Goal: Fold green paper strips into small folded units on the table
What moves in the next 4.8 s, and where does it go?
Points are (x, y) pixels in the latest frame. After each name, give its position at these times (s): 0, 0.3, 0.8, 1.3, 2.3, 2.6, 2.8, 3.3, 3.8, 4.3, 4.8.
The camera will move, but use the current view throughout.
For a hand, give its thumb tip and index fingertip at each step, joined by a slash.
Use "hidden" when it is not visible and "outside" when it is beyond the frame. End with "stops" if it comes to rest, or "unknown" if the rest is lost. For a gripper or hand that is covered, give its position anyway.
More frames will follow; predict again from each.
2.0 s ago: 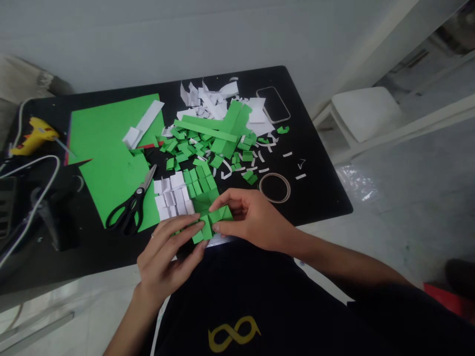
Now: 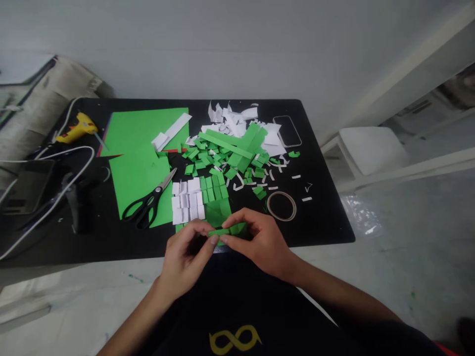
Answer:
black-handled scissors: (152, 199) (152, 199) (152, 199) (152, 199) (152, 199) (152, 199) (152, 199) (152, 199) (153, 197) (150, 195) (163, 199)
roll of thin tape: (281, 206) (281, 206) (281, 206) (281, 206) (281, 206) (281, 206) (281, 206) (281, 206) (279, 205) (271, 206) (262, 207)
chain of folded green paper units: (226, 231) (231, 233) (230, 225) (227, 220) (236, 232) (239, 230) (238, 227) (243, 222) stops
left hand: (214, 235)/(213, 237) (217, 235)/(217, 240) (218, 233)/(216, 239) (219, 231)/(215, 239) (225, 229)/(224, 230) (231, 230)/(227, 224) (230, 228)/(228, 219) (169, 204)/(167, 204) (148, 211)/(141, 208) (145, 207)/(139, 208) (159, 217)/(152, 209)
right hand: (220, 238)/(223, 228) (220, 243)/(222, 224) (221, 243)/(228, 217) (220, 238)/(229, 221) (234, 231)/(238, 217) (240, 229)/(242, 218) (242, 226)/(243, 219) (265, 211)/(263, 198) (271, 212)/(265, 190) (271, 202)/(263, 188) (258, 220)/(254, 191)

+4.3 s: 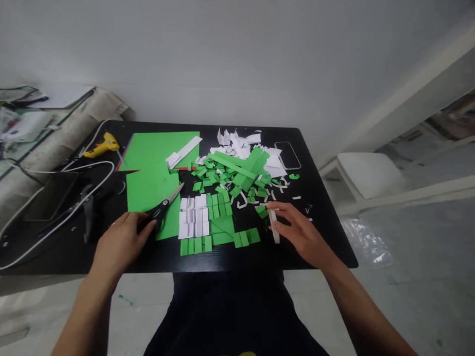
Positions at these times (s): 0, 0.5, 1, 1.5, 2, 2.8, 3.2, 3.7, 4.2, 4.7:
black-handled scissors: (160, 209) (172, 213) (210, 238) (215, 242) (210, 235) (203, 235) (202, 234) (204, 236) (209, 236) (208, 237)
roll of thin tape: (274, 224) (265, 225) (259, 233) (261, 239) (260, 238) (260, 234) (260, 232) (256, 236) stops
left hand: (154, 219)/(148, 221) (168, 230)/(161, 222) (210, 254)/(198, 241) (208, 251)/(203, 246) (201, 244)/(197, 238) (188, 248)/(188, 243) (187, 248)/(186, 243) (187, 249)/(189, 246) (190, 247)/(193, 244) (187, 247)/(186, 249)
right hand: (273, 221)/(266, 208) (261, 238)/(258, 210) (254, 251)/(248, 214) (253, 252)/(243, 217) (252, 244)/(246, 216) (256, 231)/(249, 212) (257, 246)/(250, 211) (252, 247)/(246, 211) (251, 248)/(242, 211) (251, 250)/(242, 212)

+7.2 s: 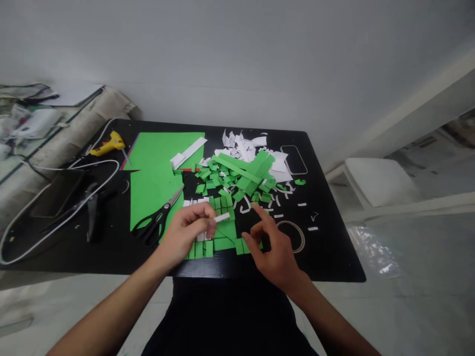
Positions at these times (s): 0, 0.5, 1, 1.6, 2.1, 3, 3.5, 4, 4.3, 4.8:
small folded green paper piece: hidden (203, 173) (206, 182) (239, 234) (240, 233) (241, 237) (241, 239) (243, 245) (242, 249) (242, 249)
short white piece of tape: (222, 218) (205, 161) (199, 165) (224, 214) (224, 216) (224, 214) (225, 217) (227, 224) (229, 228) (228, 224)
left hand: (214, 216)/(211, 225) (204, 179)/(203, 169) (207, 186)/(198, 175) (232, 240)/(222, 226) (234, 238)/(223, 228) (236, 236)/(224, 225) (234, 241)/(224, 229) (232, 247)/(227, 238) (233, 250)/(229, 241) (234, 249)/(227, 237)
right hand: (246, 236)/(249, 205) (252, 236)/(247, 222) (250, 229)/(247, 220) (242, 238)/(240, 232) (241, 239)/(240, 233) (239, 242)/(242, 234) (242, 242)/(245, 238) (244, 247)/(243, 248) stops

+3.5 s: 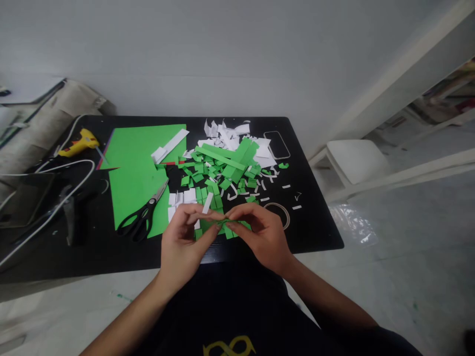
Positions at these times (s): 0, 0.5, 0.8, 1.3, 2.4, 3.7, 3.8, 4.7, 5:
short white piece of tape: (208, 203) (210, 209) (212, 213) (212, 209) (208, 197) (229, 220) stops
left hand: (219, 225)/(208, 214) (218, 231)/(211, 222) (219, 233)/(212, 223) (220, 232)/(211, 221) (227, 224)/(208, 209) (220, 226)/(223, 232) stops
right hand: (227, 224)/(229, 220) (229, 229)/(226, 229) (228, 231)/(228, 229) (226, 231)/(226, 229) (231, 216)/(235, 213) (225, 227)/(239, 211) (227, 224)/(238, 213) stops

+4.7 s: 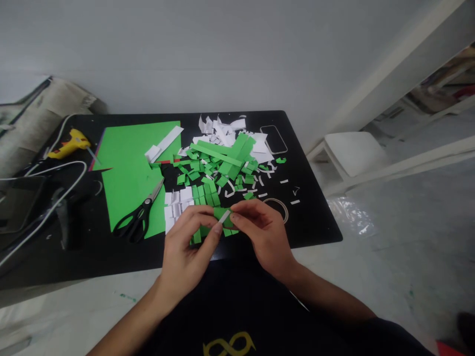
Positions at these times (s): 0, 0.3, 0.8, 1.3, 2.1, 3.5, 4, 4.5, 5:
small folded green paper piece: (223, 216) (224, 216) (223, 215) (232, 211) (230, 218) (229, 214) (230, 213) (229, 210) (224, 213)
left hand: (215, 223)/(218, 229) (215, 223)/(219, 229) (215, 223)/(216, 232) (211, 213)/(214, 222) (224, 227)/(223, 234) (225, 222)/(224, 223) (225, 223)/(224, 226) (221, 222)/(223, 223) (222, 224)/(227, 226)
right hand: (226, 218)/(232, 210) (227, 218)/(232, 211) (220, 220)/(232, 212) (234, 207)/(246, 205) (227, 218)/(237, 208) (232, 215)/(232, 216) (234, 214)/(234, 213) (233, 218)/(225, 216) (231, 220)/(224, 222)

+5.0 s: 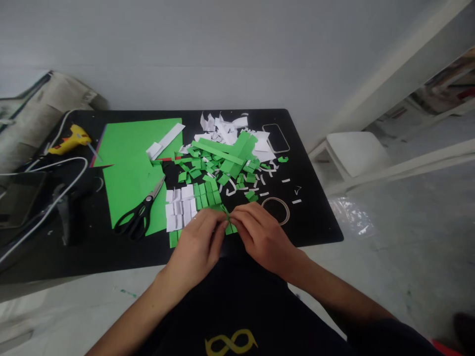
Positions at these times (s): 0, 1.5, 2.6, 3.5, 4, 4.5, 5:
chain of folded green paper units: (232, 228) (232, 228) (232, 228) (232, 228) (237, 225) (237, 224) (239, 222)
small folded green paper piece: (226, 212) (230, 215) (221, 214) (236, 213) (234, 217) (219, 226) (225, 224)
left hand: (223, 223)/(229, 225) (222, 226)/(224, 230) (212, 228)/(216, 227) (237, 226)/(229, 206) (233, 224)/(230, 218) (218, 233)/(216, 229) (228, 230)/(222, 220)
right hand: (233, 219)/(225, 221) (238, 218)/(236, 224) (242, 219)/(236, 214) (240, 214)/(246, 220) (237, 223)/(238, 225) (247, 223)/(239, 212) (247, 226)/(238, 216)

